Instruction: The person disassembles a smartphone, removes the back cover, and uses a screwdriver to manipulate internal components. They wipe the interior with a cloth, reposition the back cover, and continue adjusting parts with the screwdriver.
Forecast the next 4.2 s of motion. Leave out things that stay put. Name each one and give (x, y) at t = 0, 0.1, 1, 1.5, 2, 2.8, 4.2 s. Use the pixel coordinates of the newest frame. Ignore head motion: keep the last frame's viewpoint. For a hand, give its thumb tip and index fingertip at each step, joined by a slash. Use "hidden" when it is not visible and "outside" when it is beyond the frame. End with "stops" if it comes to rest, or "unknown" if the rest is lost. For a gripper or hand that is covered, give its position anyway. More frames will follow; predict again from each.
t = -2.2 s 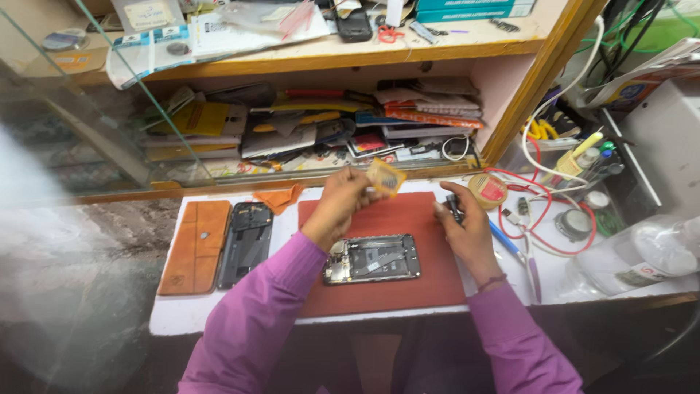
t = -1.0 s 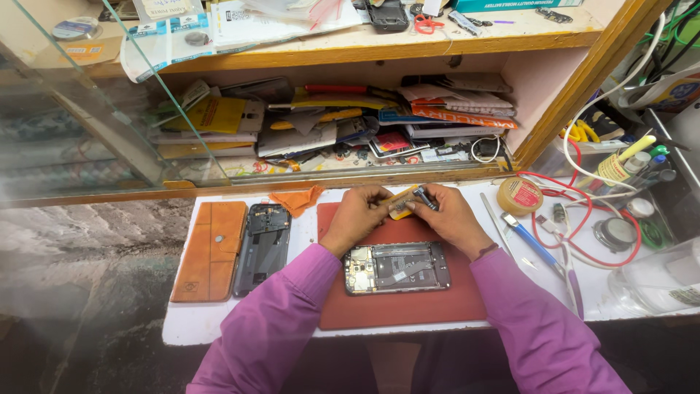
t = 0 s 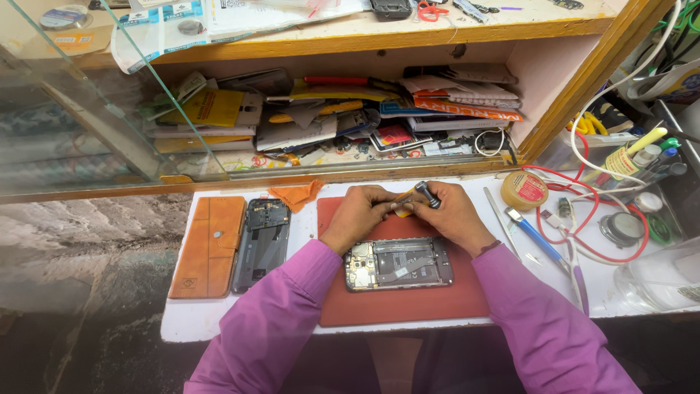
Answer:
left hand: (394, 206)/(400, 200) (393, 206)/(400, 201) (393, 204)/(395, 197) (392, 203)/(398, 196) (397, 203)/(400, 200) (394, 205)/(397, 199) (396, 191)/(398, 186)
right hand: (410, 205)/(407, 201) (410, 206)/(408, 202) (408, 205)/(411, 194) (408, 206)/(411, 194) (409, 204)/(410, 195) (409, 205)/(411, 188) (419, 196)/(419, 187)

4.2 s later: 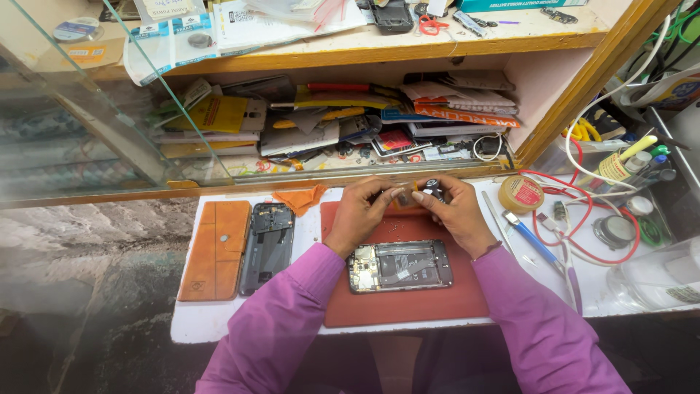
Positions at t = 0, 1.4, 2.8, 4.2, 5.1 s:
small yellow screw packet: (404, 196) (420, 70) (410, 72) (415, 68) (415, 68)
silver precision screwdriver: (433, 189) (437, 96) hidden (502, 245) (496, 247)
left hand: (396, 192)/(398, 188) (393, 193)/(395, 192) (391, 193)/(392, 194) (379, 303)/(363, 244) (377, 301)/(365, 248)
right hand: (419, 198)/(418, 189) (440, 45)/(446, 46) (422, 54)/(443, 38) (494, 244)/(498, 236) (489, 247)/(512, 224)

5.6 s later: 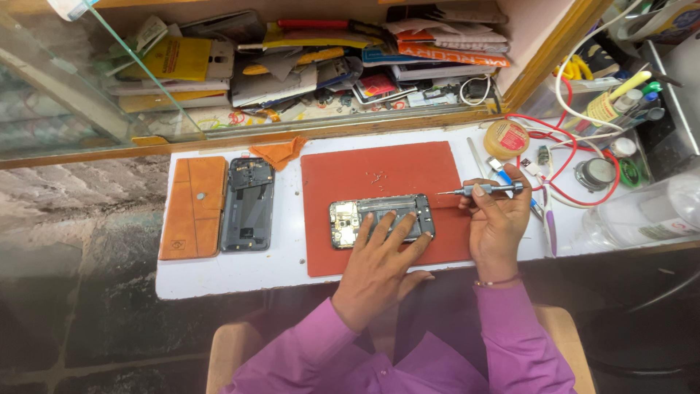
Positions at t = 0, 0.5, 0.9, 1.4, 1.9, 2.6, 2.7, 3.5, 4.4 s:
silver precision screwdriver: (485, 190) (485, 191) (478, 182) (470, 182) (471, 183) (476, 187) (476, 187) (473, 187) (470, 186)
dark gray phone back cover: (247, 204) (247, 204) (247, 204) (247, 204) (244, 197) (252, 207) (253, 207) (261, 223) (269, 218)
left hand: (430, 277)/(426, 234) (435, 276)/(431, 236) (399, 268)/(385, 234) (255, 217)/(221, 198) (279, 207)/(226, 179) (254, 192)/(244, 150) (253, 192)/(245, 161) (254, 209)/(243, 178) (255, 183)/(251, 161)
right hand: (477, 189)/(506, 166) (477, 191)/(507, 166) (473, 186)/(486, 189) (464, 191)/(474, 186) (463, 189)/(474, 187) (465, 189)/(476, 186) (466, 190)/(477, 185) (462, 190)/(474, 186) (459, 190)/(471, 187)

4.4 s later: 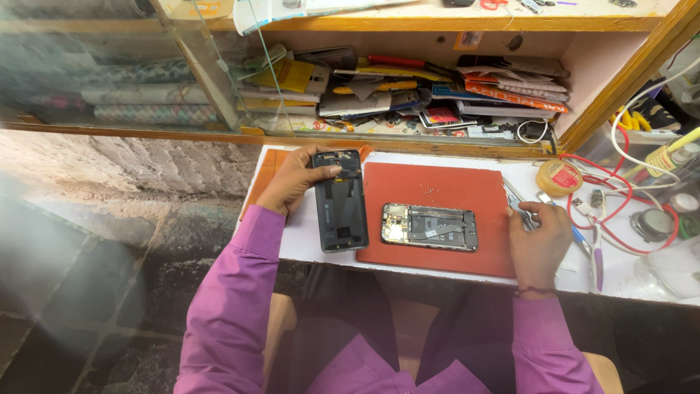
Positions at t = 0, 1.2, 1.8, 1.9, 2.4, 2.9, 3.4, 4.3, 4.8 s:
opened smartphone body: (429, 228) (457, 222) (458, 217) stops
dark gray phone back cover: (340, 201) (362, 253) (376, 246) (376, 246) (380, 239) stops
orange cleaning cloth: (355, 148) (355, 148) (355, 148) (355, 148) (355, 148) (355, 148) (350, 152) (403, 252) (389, 271)
left hand: (336, 171)/(336, 155) (373, 223)/(371, 213) (383, 219)/(362, 204) (383, 219)/(363, 203) (353, 214)/(352, 205) (346, 210)/(347, 206) (350, 175)/(347, 157) (385, 239)/(401, 248) (391, 274)/(396, 272)
right hand: (509, 211)/(521, 209) (471, 250)/(489, 186) (478, 252)/(501, 206) (484, 260)/(507, 219) (516, 307)/(525, 296) (609, 258)/(616, 253) (574, 277)/(579, 274) (413, 254)/(408, 239) (414, 283)/(401, 279)

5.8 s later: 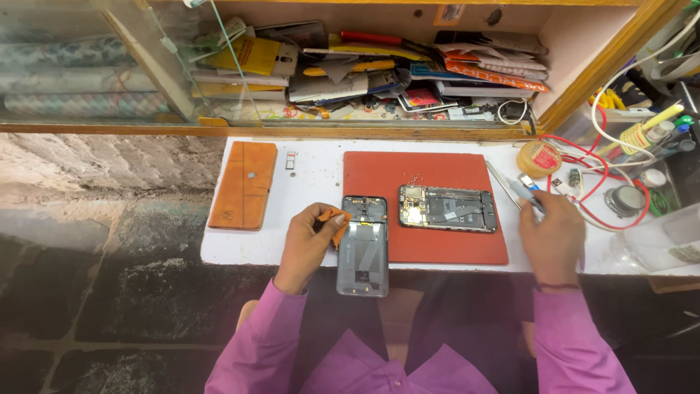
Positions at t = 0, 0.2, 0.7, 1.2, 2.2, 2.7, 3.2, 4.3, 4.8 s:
silver precision screwdriver: (527, 199) (564, 201) (598, 302) (601, 337) (599, 334) (647, 334) hidden hidden (439, 240)
orange cleaning cloth: (336, 224) (337, 221) (602, 168) outside outside (518, 178) (292, 224) (345, 210) (357, 196)
left hand: (341, 216)/(345, 217) (342, 213)/(346, 214) (595, 173)/(601, 160) outside outside (540, 181)/(536, 189) (280, 203)/(285, 200) (348, 208)/(349, 210) (364, 193)/(361, 192)
right hand: (523, 200)/(535, 195) (564, 214)/(570, 204) (588, 321)/(591, 293) (582, 357)/(594, 334) (576, 350)/(585, 325) (637, 324)/(610, 308) outside (491, 226)/(494, 205) (431, 240)/(436, 227)

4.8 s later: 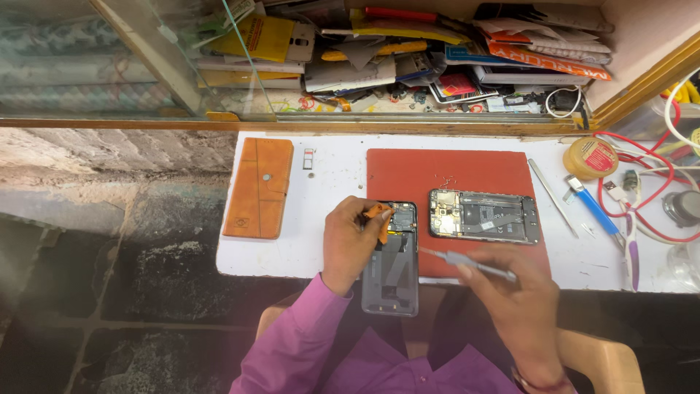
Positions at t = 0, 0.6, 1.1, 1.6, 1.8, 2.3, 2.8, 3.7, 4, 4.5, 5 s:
silver precision screwdriver: (472, 265) (433, 224) (427, 227) (419, 220) (413, 213) (421, 217) (422, 222) (447, 216) (431, 217) (427, 220) (507, 240)
right hand: (467, 271)/(472, 256) (424, 228)/(436, 214) (423, 233)/(438, 208) (409, 228)/(418, 204) (404, 221)/(410, 199) (410, 220)/(428, 209) (411, 227)/(429, 216) (416, 219)/(419, 204) (407, 217)/(410, 201) (404, 217)/(407, 205) (483, 220)/(482, 209)

